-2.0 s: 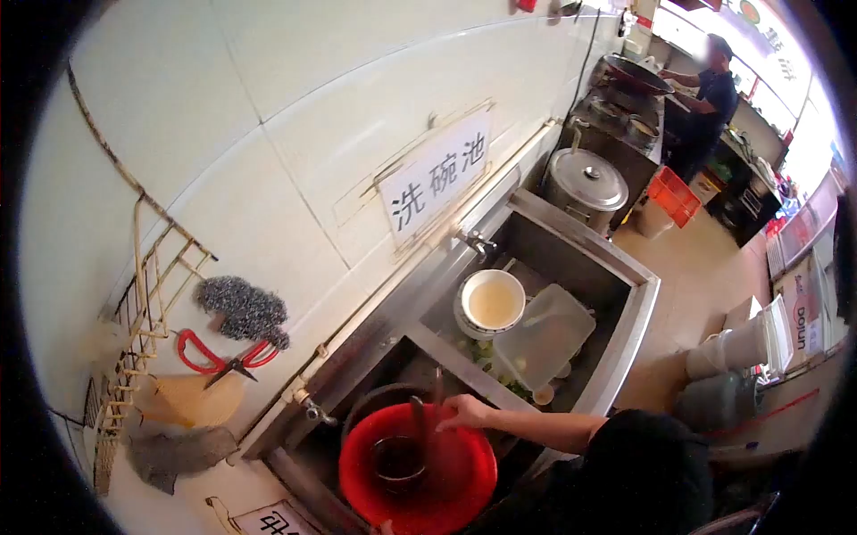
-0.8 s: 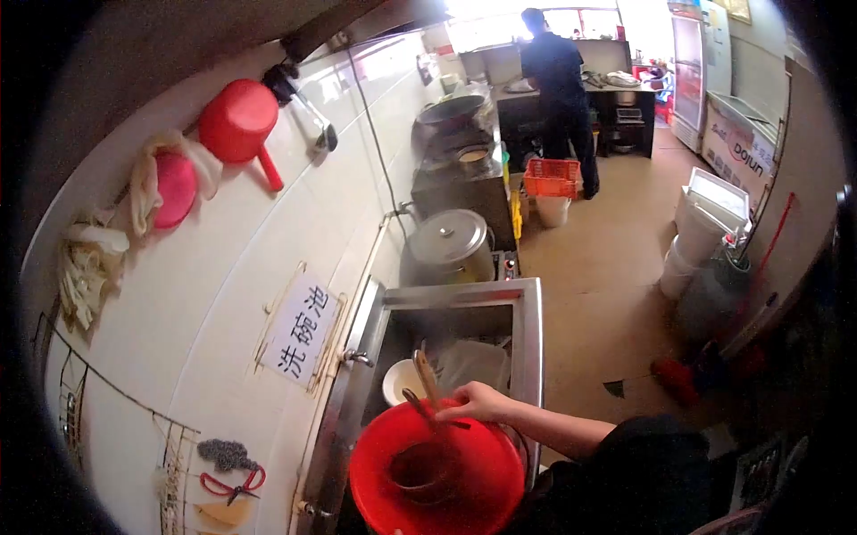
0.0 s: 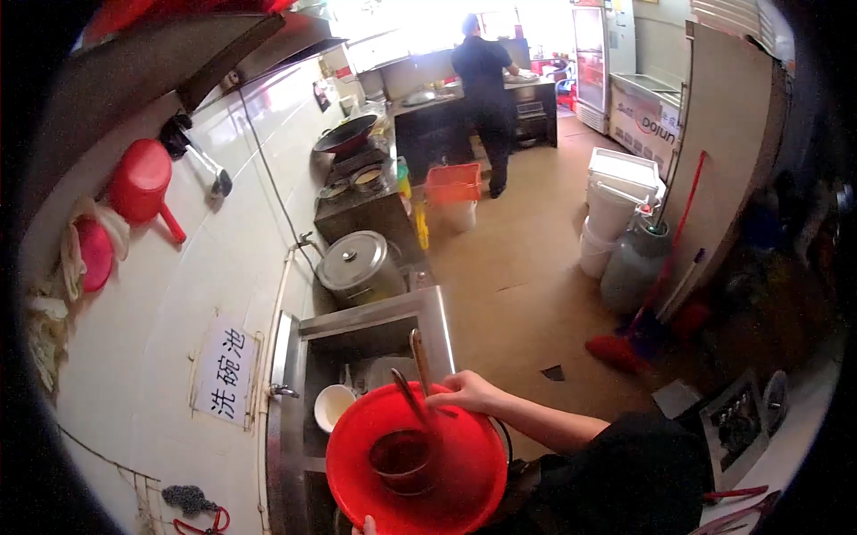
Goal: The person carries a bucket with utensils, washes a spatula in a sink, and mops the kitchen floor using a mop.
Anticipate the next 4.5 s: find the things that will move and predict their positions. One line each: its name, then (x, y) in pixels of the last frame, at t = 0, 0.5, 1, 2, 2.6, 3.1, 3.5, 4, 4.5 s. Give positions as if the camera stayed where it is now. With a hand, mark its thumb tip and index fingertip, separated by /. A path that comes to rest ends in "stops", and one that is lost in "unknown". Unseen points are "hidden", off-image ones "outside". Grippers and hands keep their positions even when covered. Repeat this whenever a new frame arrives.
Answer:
red plastic bucket with utensils: (416, 459) (487, 383) (527, 252) (467, 163) (451, 205) (461, 231) (469, 230) stops
left hand: (369, 518)/(358, 515) (420, 444)/(401, 450) (492, 286)/(470, 288) (442, 173)/(443, 175) (436, 216)/(434, 220) (445, 235)/(443, 239) (456, 207)/(454, 213) (477, 161)/(478, 164) (504, 142)/(504, 144)
right hand: (432, 401)/(441, 400) (514, 327)/(521, 336) (545, 222)/(550, 235) (486, 150)/(491, 155) (467, 195)/(470, 196) (478, 228)/(484, 231) (481, 200)/(483, 201) (527, 171)/(529, 175) (551, 178)/(553, 181)

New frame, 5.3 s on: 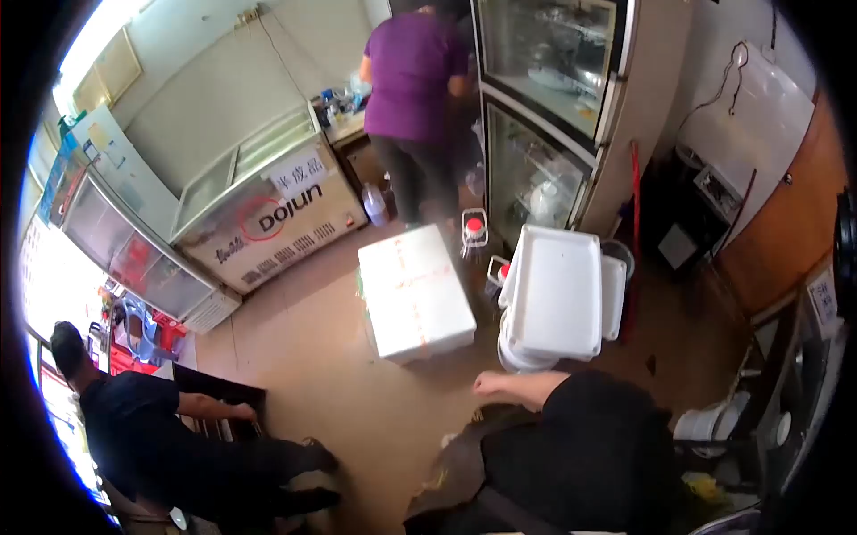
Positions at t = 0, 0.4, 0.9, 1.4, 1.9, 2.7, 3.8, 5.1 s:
left hand: (413, 507)/(413, 510) (337, 430)/(337, 431) (321, 400)/(323, 404) (299, 345)/(301, 346) (301, 347)/(302, 348) (304, 350)/(305, 353) (309, 363)/(311, 365) (304, 363)/(305, 363)
right hand: (476, 393)/(477, 393) (457, 377)/(460, 378) (406, 296)/(409, 297) (434, 337)/(437, 341) (426, 326)/(429, 329) (423, 323)/(426, 326) (425, 328)/(428, 331) (395, 300)/(407, 284)

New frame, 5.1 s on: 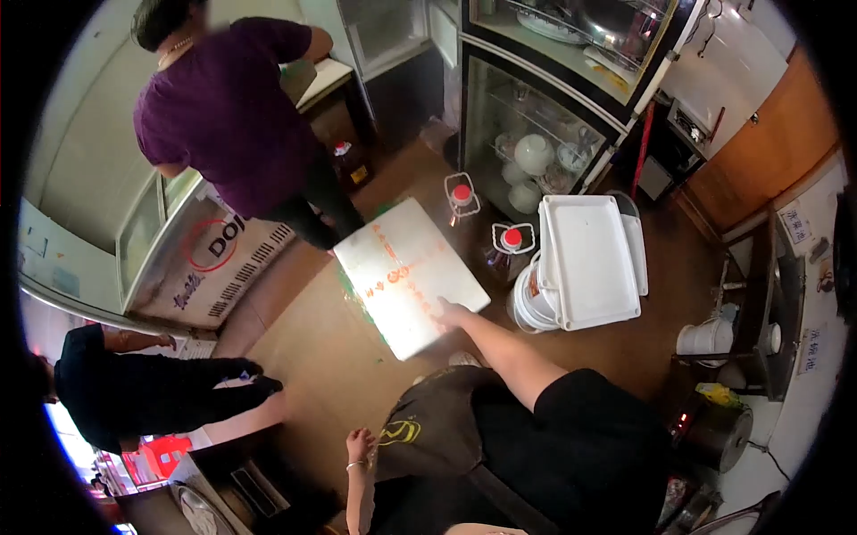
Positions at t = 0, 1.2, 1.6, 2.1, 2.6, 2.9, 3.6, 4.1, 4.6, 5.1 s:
left hand: (365, 429)/(365, 428) (365, 429)/(366, 429) (365, 428)/(365, 426) (367, 427)/(368, 426) (368, 424)/(367, 422) (370, 424)/(369, 422) (373, 424)/(372, 422) (371, 424)/(372, 424) (370, 426)/(371, 425) (365, 406)/(366, 407)
right hand: (438, 320)/(441, 295) (441, 325)/(441, 306) (440, 323)/(444, 318) (465, 347)/(467, 343) (469, 341)/(470, 337) (468, 342)/(469, 338) (470, 340)/(471, 338) (472, 341)/(473, 339) (471, 347)/(472, 343) (477, 353)/(479, 351)

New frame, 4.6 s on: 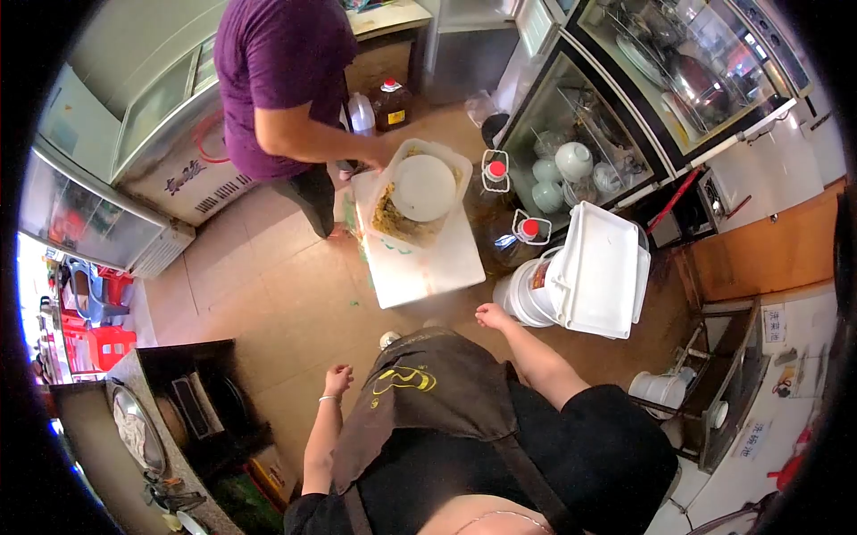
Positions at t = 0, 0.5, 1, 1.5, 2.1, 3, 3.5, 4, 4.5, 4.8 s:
white round plate: (423, 187) (423, 187) (423, 187) (423, 187) (423, 172) (417, 188) (413, 187) (384, 190) (371, 211) (394, 212)
left hand: (350, 367)/(349, 366) (349, 344)/(348, 346) (370, 282)/(368, 284) (334, 236)/(334, 239) (321, 246)/(321, 250) (392, 186)/(393, 177) (404, 174)/(403, 175) (379, 187)/(377, 188) (364, 205)/(361, 207) (387, 202)/(384, 204)
right hand: (475, 315)/(476, 312) (479, 323)/(479, 322) (467, 255)/(466, 258) (423, 211)/(421, 215) (428, 155)/(433, 148) (423, 178)/(422, 178) (429, 204)/(438, 203) (416, 208)/(421, 210) (427, 217)/(432, 217) (440, 213)/(438, 216)

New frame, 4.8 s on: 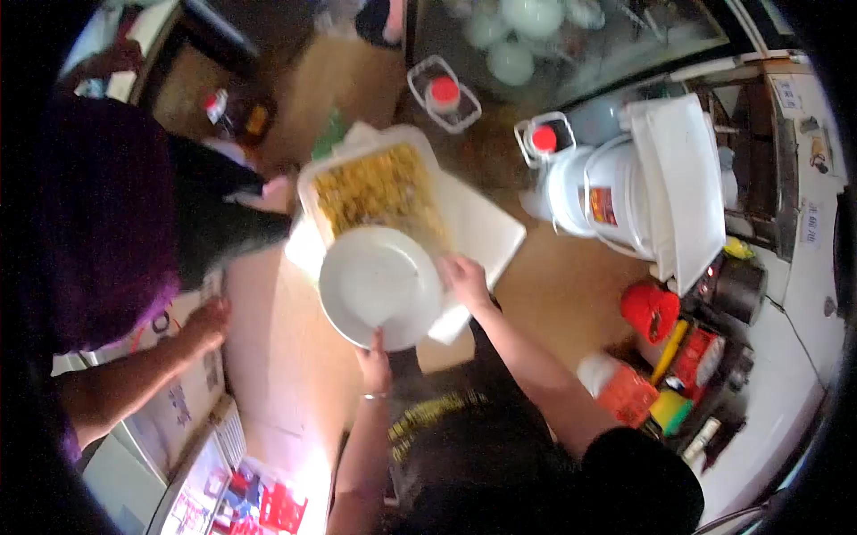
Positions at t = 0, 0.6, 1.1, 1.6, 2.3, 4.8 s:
white round plate: (380, 288) (398, 266) (422, 232) (422, 232) hidden hidden
clear plastic tub of chopped vegetables: (379, 214) (388, 227) (405, 193) (405, 193) (405, 193) hidden
left hand: (378, 332)/(371, 324) (402, 336)/(403, 327) (562, 334)/(557, 322) (552, 376)/(547, 368) (743, 302)/(738, 301) (781, 90)/(779, 90)
right hand: (448, 263)/(447, 265) (472, 305)/(467, 296) (618, 367)/(614, 359) (614, 398)/(611, 398) (720, 318)/(717, 313) unknown

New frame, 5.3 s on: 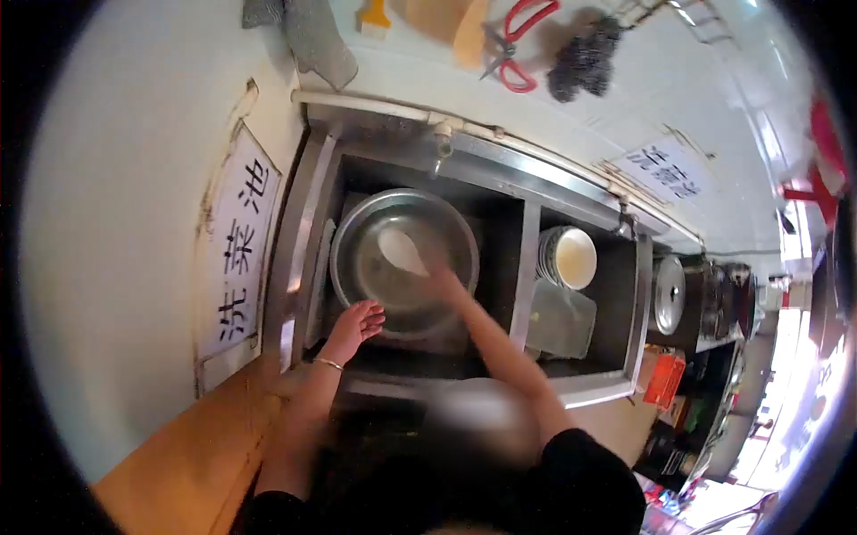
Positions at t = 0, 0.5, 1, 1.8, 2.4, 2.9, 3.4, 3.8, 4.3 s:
white plastic rice spatula: (403, 253) (381, 264) (392, 268) (388, 263) (365, 263) (376, 259) (398, 260) (411, 206) (418, 186)
left hand: (367, 305)/(376, 308) (390, 262)/(384, 258) (390, 253)/(383, 251) (387, 257)/(387, 257) (363, 273)/(361, 265) (363, 255)/(363, 245) (400, 252)/(397, 248) (416, 196)/(411, 193) (422, 184)/(424, 180)
right hand: (420, 276)/(421, 264) (396, 286)/(399, 276) (402, 288)/(403, 285) (398, 294)/(394, 290) (394, 293)/(390, 296) (391, 293)/(392, 287) (418, 274)/(417, 269) (438, 149)/(443, 144) (442, 154)/(443, 148)

